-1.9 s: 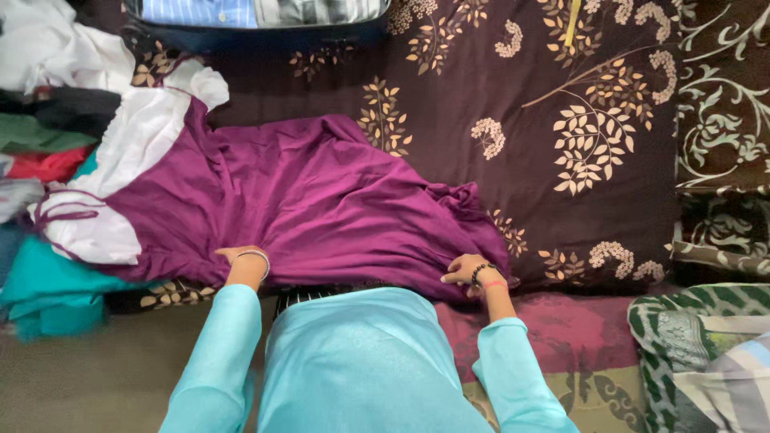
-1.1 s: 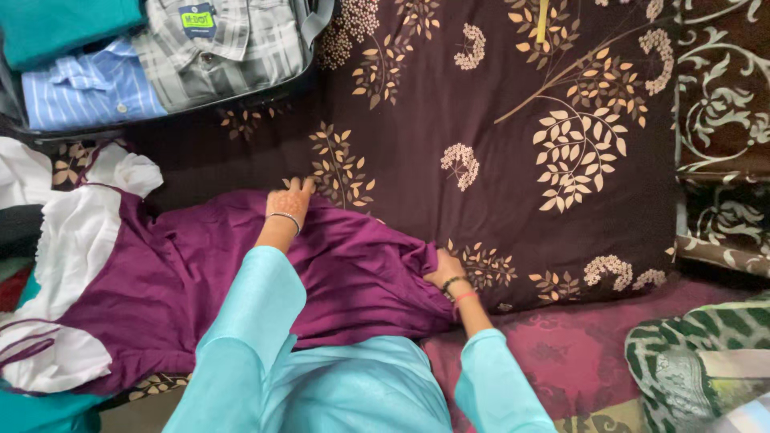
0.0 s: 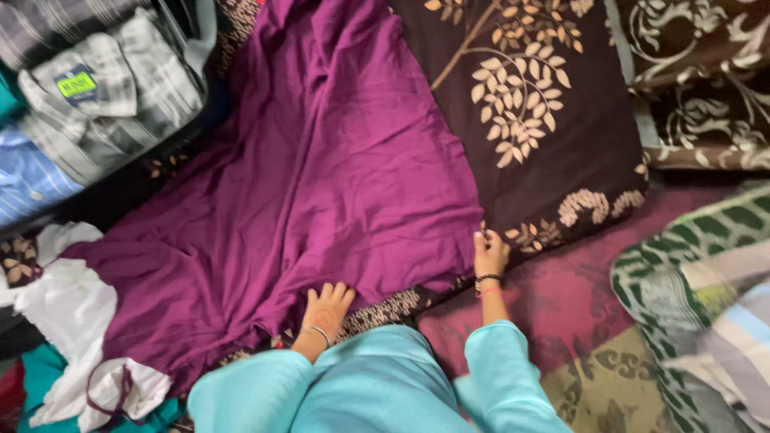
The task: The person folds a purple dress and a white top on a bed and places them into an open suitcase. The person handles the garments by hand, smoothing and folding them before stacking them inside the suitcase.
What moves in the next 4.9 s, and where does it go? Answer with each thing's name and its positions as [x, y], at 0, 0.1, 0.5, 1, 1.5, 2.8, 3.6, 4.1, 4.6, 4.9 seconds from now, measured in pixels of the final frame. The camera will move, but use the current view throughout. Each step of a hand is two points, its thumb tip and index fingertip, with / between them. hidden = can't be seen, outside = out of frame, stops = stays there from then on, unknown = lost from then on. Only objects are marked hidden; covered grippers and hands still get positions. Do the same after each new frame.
purple dress with white top and sleeves: [283, 223] [284, 214] [274, 238] [318, 240] [283, 248] [225, 340] [170, 365] [175, 358] [160, 373] [182, 347]
left hand: [342, 318]/[350, 287] [338, 307]/[348, 287] [341, 296]/[342, 286] [391, 342]/[405, 325] [408, 378]/[424, 362] outside outside outside outside outside
right hand: [474, 229]/[487, 225] [461, 241]/[475, 237] [449, 295]/[464, 278] [556, 298]/[564, 278] [548, 274]/[548, 269] [232, 427]/[223, 416] outside/[124, 429] outside outside outside

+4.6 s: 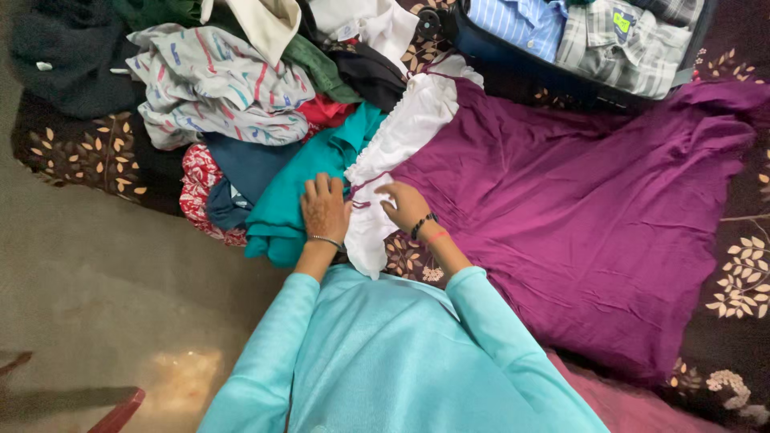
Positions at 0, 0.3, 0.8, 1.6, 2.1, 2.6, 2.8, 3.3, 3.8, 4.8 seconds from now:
purple dress with white top and sleeves: [553, 204] [553, 205] [545, 188] [558, 171] [548, 149] [562, 148] [560, 148] [566, 115] [549, 115] [535, 192]
left hand: [353, 208]/[337, 189] [355, 234]/[346, 232] [306, 216]/[295, 207] [414, 98]/[412, 82] [416, 89]/[406, 82] [414, 97]/[413, 88] [413, 93]/[411, 72] [387, 36]/[384, 25] [387, 52]/[382, 41] [328, 156]/[318, 141]
right hand: [383, 204]/[377, 193] [369, 189]/[351, 182] [345, 156]/[342, 147] [445, 99]/[442, 86] [435, 81]/[435, 74] [447, 62]/[446, 34] [442, 64]/[430, 56] outside [420, 17]/outside [423, 246]/[422, 226]

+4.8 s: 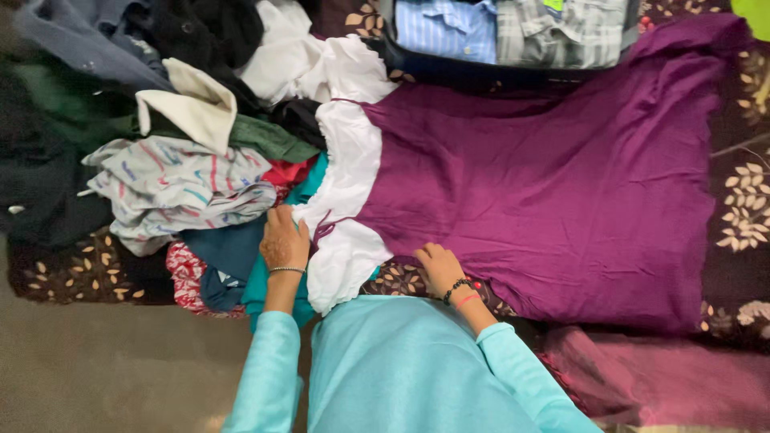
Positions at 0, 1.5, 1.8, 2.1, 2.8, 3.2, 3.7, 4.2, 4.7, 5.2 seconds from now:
purple dress with white top and sleeves: [511, 192] [542, 211] [565, 203] [576, 202] [627, 157] [619, 153] [627, 147] [659, 167] [604, 219] [568, 229]
left hand: [305, 222]/[291, 211] [501, 197]/[494, 189] [566, 129]/[566, 114] [565, 128]/[560, 117] [613, 51]/[611, 39] [612, 57]/[604, 18] [604, 31]/[600, 3] [605, 52]/[608, 45] [579, 177]/[590, 168] [547, 228]/[551, 221]
right hand: [423, 271]/[416, 252] [583, 223]/[580, 212] [669, 141]/[670, 133] [704, 61]/[727, 31] outside outside outside outside outside [755, 285]/[759, 264]

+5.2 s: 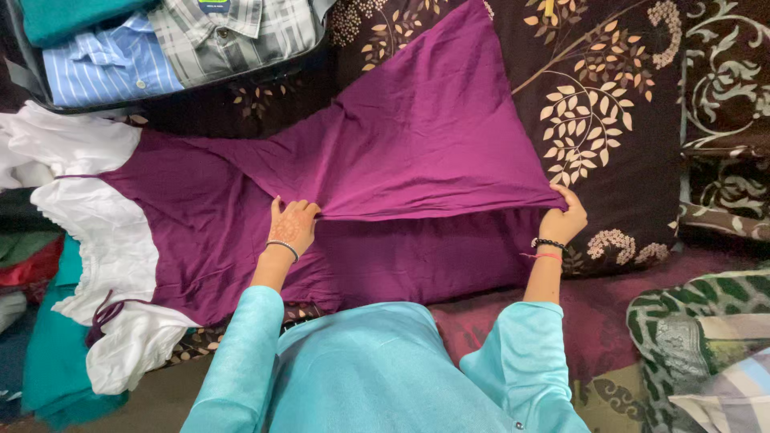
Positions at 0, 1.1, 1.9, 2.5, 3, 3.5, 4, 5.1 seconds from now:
purple dress with white top and sleeves: [331, 216] [333, 193] [309, 203] [320, 240] [316, 241] [297, 245] [299, 246] [309, 208]
left hand: [314, 221]/[317, 211] [277, 140]/[270, 131] [212, 149]/[190, 159] [342, 290]/[340, 282] [311, 342]/[322, 323] [306, 330]/[310, 323] [313, 324]/[315, 318] [261, 225]/[260, 220]
right hand: [559, 208]/[556, 185] [467, 35]/[487, 22] [374, 155]/[372, 124] [429, 268]/[433, 242] [407, 312]/[410, 303] [337, 348]/[336, 333] [339, 338]/[342, 326] [569, 113]/[563, 96]

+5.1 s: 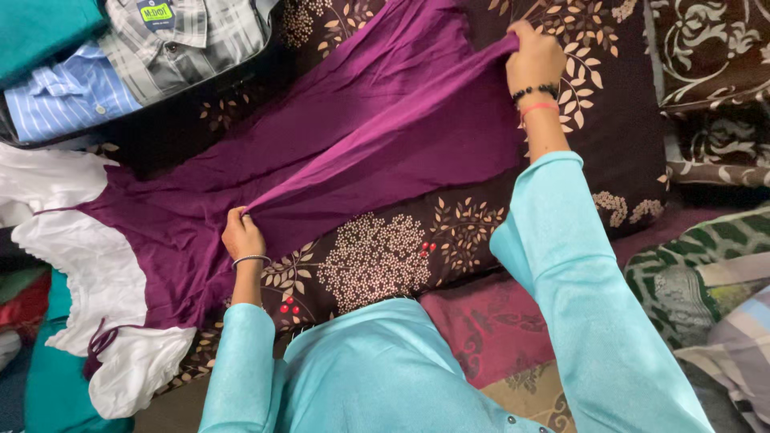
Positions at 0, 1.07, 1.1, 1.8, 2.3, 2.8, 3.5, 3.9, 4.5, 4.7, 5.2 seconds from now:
purple dress with white top and sleeves: [283, 186] [290, 155] [287, 156] [304, 135] [302, 127] [304, 121] [300, 134] [274, 156] [273, 152] [274, 159] [275, 141]
left hand: [244, 213]/[243, 209] [396, 170]/[399, 155] [417, 166]/[422, 151] [451, 98]/[452, 70] [447, 95]/[448, 61] [461, 86]/[465, 48] [396, 159]/[402, 145] [276, 196]/[277, 189] [318, 164]/[315, 139] [329, 163]/[320, 149] [323, 148]/[306, 151]
right hand: [522, 45]/[513, 29] [471, 94]/[467, 86] [467, 96]/[462, 87] [484, 117]/[485, 116] [481, 119]/[483, 116] [464, 100]/[457, 97] [483, 97]/[490, 86] [474, 112]/[467, 98] [469, 63]/[461, 43] [455, 63]/[440, 51] [458, 40]/[452, 42]

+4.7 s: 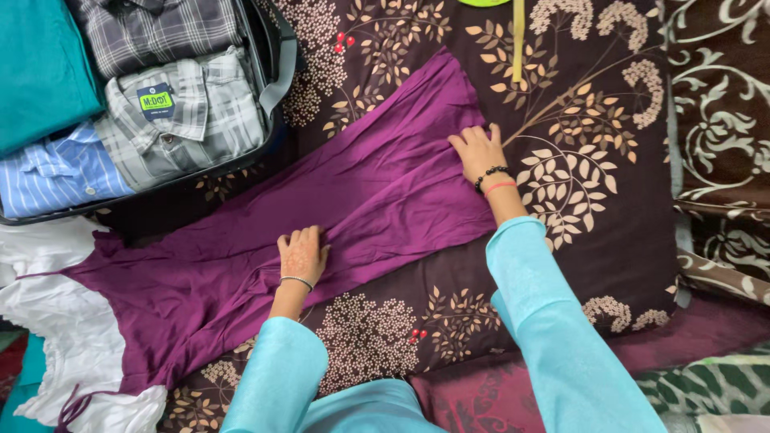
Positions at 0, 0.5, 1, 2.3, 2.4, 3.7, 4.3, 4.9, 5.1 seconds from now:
purple dress with white top and sleeves: [271, 247] [273, 230] [270, 238] [269, 231] [270, 232] [278, 227] [279, 213] [277, 251] [267, 253]
left hand: [327, 248]/[320, 233] [322, 235]/[305, 234] [337, 228]/[330, 209] [300, 231]/[284, 228] [292, 225]/[277, 220] [409, 164]/[415, 148] [434, 119]/[449, 90] [279, 332]/[259, 304] [230, 367]/[200, 341]
right hand: [468, 154]/[453, 140] [473, 133]/[467, 134] [447, 153]/[450, 139] [453, 116]/[451, 114] [454, 103]/[453, 100] [456, 161]/[457, 159] [475, 179]/[488, 179] [408, 257]/[405, 228] [366, 296]/[354, 270]

